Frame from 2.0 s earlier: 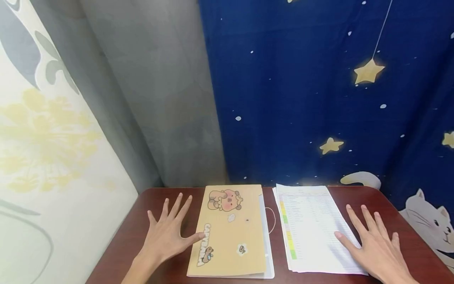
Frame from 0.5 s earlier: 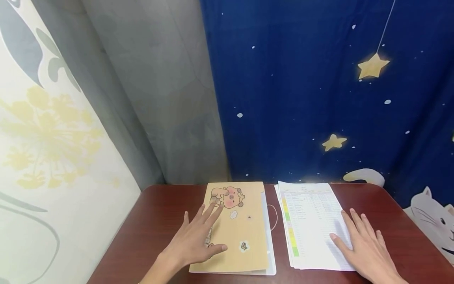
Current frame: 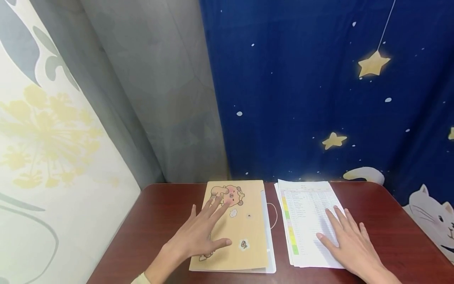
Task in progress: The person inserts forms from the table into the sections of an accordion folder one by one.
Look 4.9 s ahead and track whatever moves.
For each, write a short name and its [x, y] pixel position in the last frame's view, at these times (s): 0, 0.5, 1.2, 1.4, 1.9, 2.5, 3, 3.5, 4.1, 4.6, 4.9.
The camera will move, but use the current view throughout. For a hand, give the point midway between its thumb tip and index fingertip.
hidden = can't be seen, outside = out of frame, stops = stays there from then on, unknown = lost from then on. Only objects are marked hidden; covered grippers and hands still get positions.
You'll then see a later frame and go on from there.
left hand: [226, 221] [232, 217] [231, 203] [235, 203] [246, 200] [253, 201] [256, 202] [257, 204] [257, 203] [255, 196] [251, 192]
right hand: [320, 225] [303, 228] [286, 224] [280, 223] [268, 221] [265, 218] stops

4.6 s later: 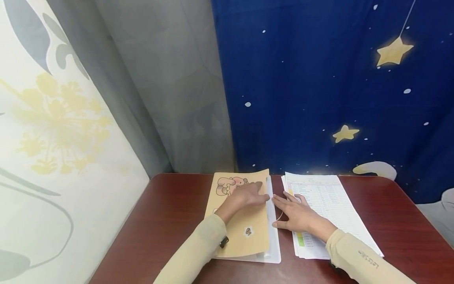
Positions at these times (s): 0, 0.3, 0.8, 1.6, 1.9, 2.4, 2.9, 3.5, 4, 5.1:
left hand: [261, 189] [258, 185] [251, 178] [230, 167] [228, 166] [230, 166] [226, 166] stops
right hand: [269, 212] [269, 212] [269, 213] [269, 213] [269, 214] [272, 207] [294, 206] [337, 209] [355, 222] [355, 227]

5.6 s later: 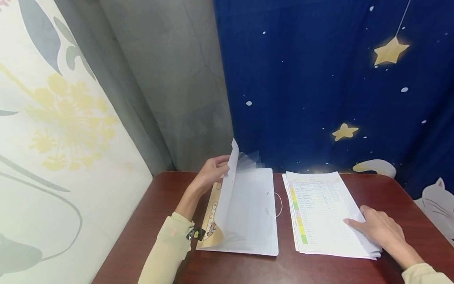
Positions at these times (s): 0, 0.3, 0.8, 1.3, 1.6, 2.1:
form with yellow-green stripe: [328, 212] [328, 210] [330, 209] [331, 206] [332, 202] [331, 196]
right hand: [352, 219] [355, 213] [356, 209] [356, 209] [357, 207] [357, 204]

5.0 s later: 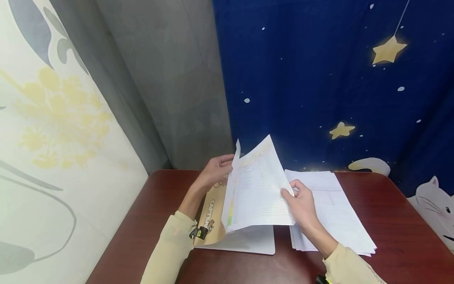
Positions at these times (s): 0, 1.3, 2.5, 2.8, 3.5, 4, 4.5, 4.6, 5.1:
form with yellow-green stripe: [257, 188] [253, 192] [248, 192] [251, 192] [254, 192] [253, 191] stops
right hand: [280, 190] [266, 195] [255, 191] [254, 189] [258, 192] [257, 190] [254, 191] [253, 191] [249, 192]

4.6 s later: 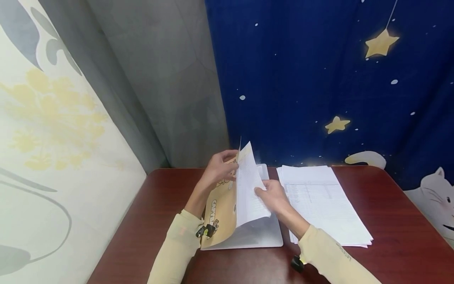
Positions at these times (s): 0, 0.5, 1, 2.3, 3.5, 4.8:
right hand: [251, 188] [247, 189] [248, 187] [242, 197] [315, 178] [343, 196]

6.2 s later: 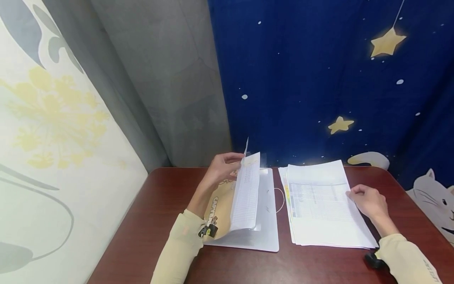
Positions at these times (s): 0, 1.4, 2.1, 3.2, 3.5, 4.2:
white form with printed table: [327, 203] [318, 195] [302, 194] [292, 191] [287, 192] [277, 193]
right hand: [349, 194] [338, 184] [323, 181] [311, 181] [307, 182] [298, 183]

